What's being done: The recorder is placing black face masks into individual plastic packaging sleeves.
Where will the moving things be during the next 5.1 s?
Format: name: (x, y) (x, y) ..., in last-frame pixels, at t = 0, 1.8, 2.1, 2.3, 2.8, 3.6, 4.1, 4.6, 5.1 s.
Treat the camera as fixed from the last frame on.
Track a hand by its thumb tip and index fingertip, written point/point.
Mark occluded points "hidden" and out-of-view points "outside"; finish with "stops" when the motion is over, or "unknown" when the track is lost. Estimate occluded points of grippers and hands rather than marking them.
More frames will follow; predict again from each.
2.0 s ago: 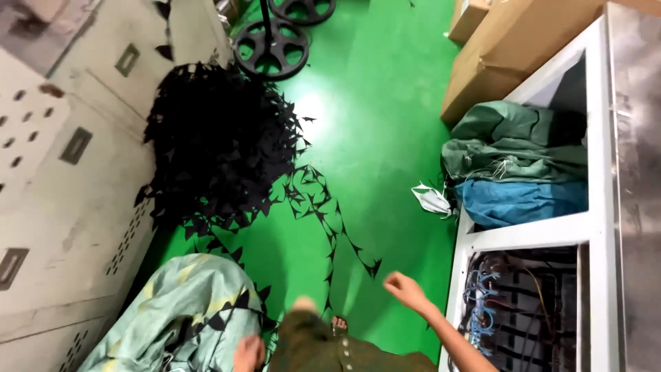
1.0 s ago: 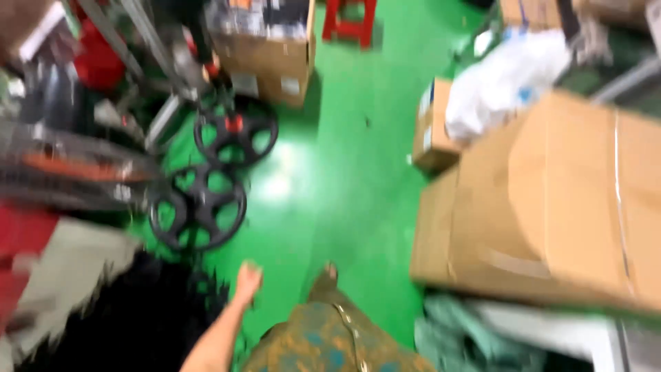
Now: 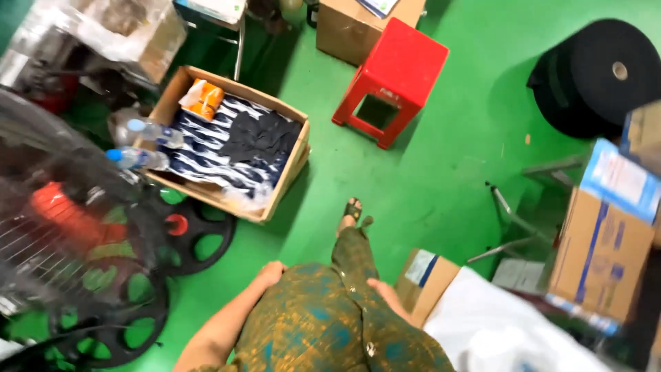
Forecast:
left hand: (291, 277)/(292, 276) outside outside outside outside outside outside outside outside

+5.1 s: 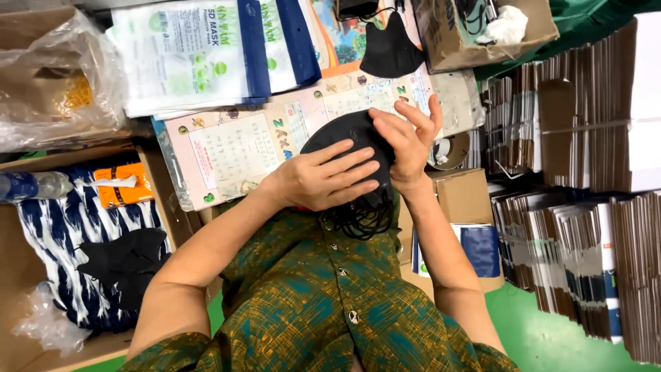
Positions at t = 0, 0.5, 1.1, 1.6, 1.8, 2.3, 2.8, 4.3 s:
stack of black face masks: (353, 165) (349, 150) (359, 52) (315, 53) (294, 74) hidden hidden hidden
stack of black face masks: outside outside outside outside outside outside outside (395, 30)
white and blue plastic mask pouch: (191, 57) (191, 57) (221, 51) (249, 18) (232, 32) (301, 80) (330, 39) outside
left hand: (354, 186)/(375, 179) (322, 149)/(358, 135) (272, 57)/(264, 54) (252, 44)/(243, 11) (287, 54)/outside (329, 84)/(329, 54) (361, 43)/(357, 35) (284, 66)/(281, 45)
right hand: (376, 135)/(378, 120) (338, 130)/(334, 77) (336, 76)/(352, 51) (308, 65)/(313, 45) (318, 76)/(305, 44) (348, 81)/(344, 66) (377, 39)/(383, 39) (385, 21)/outside

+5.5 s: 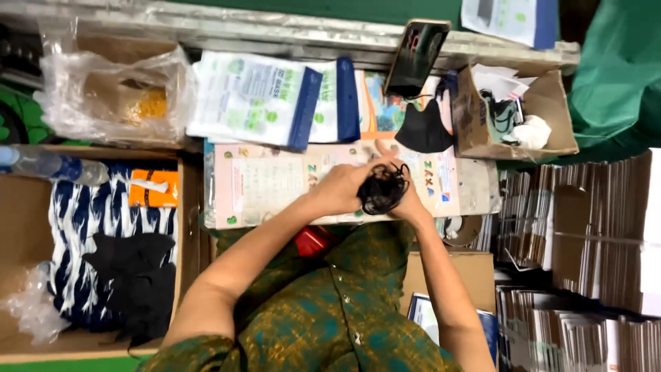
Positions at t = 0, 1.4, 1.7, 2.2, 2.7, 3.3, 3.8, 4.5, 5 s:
stack of black face masks: (382, 189) (358, 129) (351, 154) hidden hidden hidden hidden hidden hidden
stack of black face masks: hidden outside outside outside outside outside outside (382, 182) (425, 224)
white and blue plastic mask pouch: (255, 100) (303, 97) (312, 126) (376, 171) (376, 153) (394, 71) outside stops
left hand: (359, 196)/(390, 153) (312, 122)/(309, 94) (350, 133)/(334, 87) (375, 173)/(374, 111) (389, 164)/(392, 138) outside outside (362, 173)/(364, 157) (344, 171)/(359, 146)
right hand: (376, 181)/(384, 144) (349, 135)/(360, 120) (371, 156)/(364, 129) (398, 178)/(393, 170) (404, 161)/(405, 139) (445, 60)/(452, 67) (418, 34)/(432, 6) (392, 178)/(403, 135) (447, 214)/(459, 168)

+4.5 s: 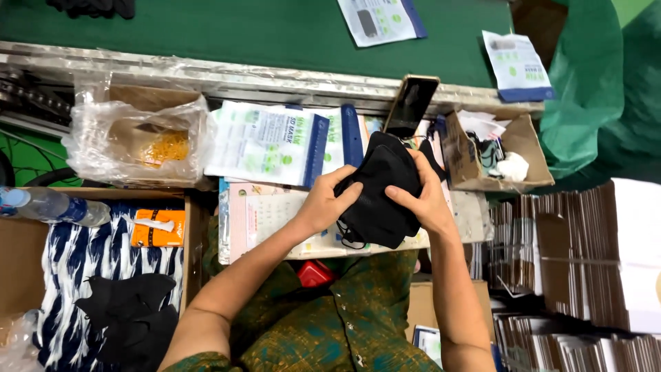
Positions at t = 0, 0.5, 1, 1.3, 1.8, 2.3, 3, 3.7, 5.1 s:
stack of black face masks: (380, 191) (419, 226) (395, 181) (393, 181) (377, 210) (376, 241) (381, 174) (348, 144) hidden
white and blue plastic mask pouch: (268, 144) (268, 144) (268, 144) (268, 144) (268, 144) (268, 144) (263, 147) (268, 146) (366, 183)
left hand: (361, 186)/(361, 173) (345, 186)/(356, 165) (380, 213)/(380, 188) (377, 201)/(377, 186) (372, 221)/(367, 182) (363, 228)/(394, 199) (304, 153)/(302, 151) (311, 141)/(310, 139) (381, 170)/(382, 156)
right hand: (388, 189)/(394, 154) (436, 220)/(443, 181) (405, 185)/(427, 169) (400, 192)/(420, 179) (373, 224)/(386, 195) (381, 206)/(383, 176) (369, 183)/(380, 165) (344, 145)/(346, 134) (402, 170)/(398, 158)

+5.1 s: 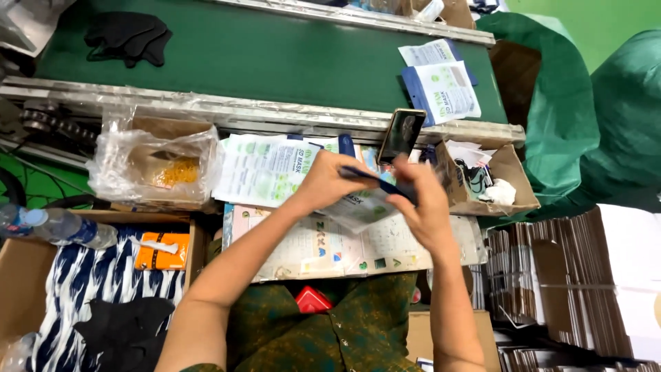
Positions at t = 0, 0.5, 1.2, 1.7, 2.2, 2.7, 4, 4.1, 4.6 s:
stack of black face masks: (128, 37) (128, 37) (128, 37) (128, 37) (128, 37) (160, 40) (396, 247) (475, 309) (384, 220)
white and blue plastic mask pouch: (364, 198) (372, 180) (344, 128) (412, 89) stops
left hand: (377, 189)/(378, 176) (368, 179)/(364, 173) (298, 102)/(282, 66) (243, 82)/(235, 64) (226, 78)/(215, 50) (217, 69)/(181, 10) (327, 203)/(338, 188) (314, 207)/(323, 192) (375, 249)/(374, 236)
right hand: (396, 188)/(392, 177) (377, 179)/(383, 181) (369, 112)/(374, 117) (357, 157)/(357, 148) (378, 208)/(379, 203) (365, 202)/(364, 197) (408, 249)/(413, 214) (430, 249)/(440, 216) (395, 244)/(428, 219)

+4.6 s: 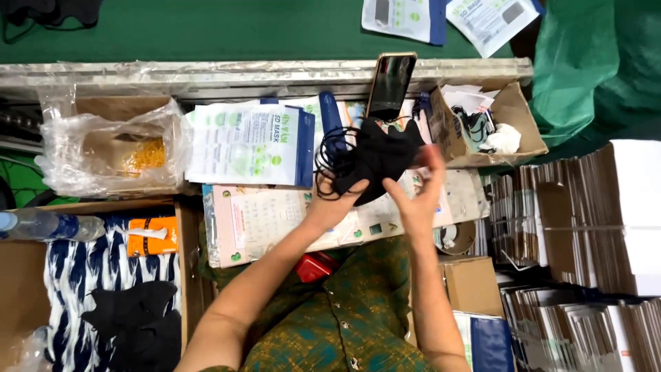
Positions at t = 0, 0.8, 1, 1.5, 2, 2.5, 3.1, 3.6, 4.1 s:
stack of black face masks: (374, 158) (374, 204) (361, 207) (383, 155) (369, 152) (330, 146) hidden hidden hidden
white and blue plastic mask pouch: (251, 145) (251, 145) (251, 145) (240, 144) (242, 139) (279, 138) (333, 165) (360, 151) (314, 148)
left hand: (366, 188)/(365, 176) (368, 211)/(364, 165) (364, 208)/(369, 171) (309, 131)/(298, 125) (295, 139)/(294, 140) (318, 139)/(304, 94) (358, 174)/(365, 131) (371, 151)/(367, 141) (314, 112)/(305, 107)
right hand: (385, 180)/(418, 150) (367, 200)/(374, 175) (356, 198)/(363, 158) (370, 167)/(379, 154) (358, 163)/(370, 140) (342, 146)/(349, 119) (369, 171)/(366, 155) (383, 147)/(383, 145) (364, 126)/(373, 129)

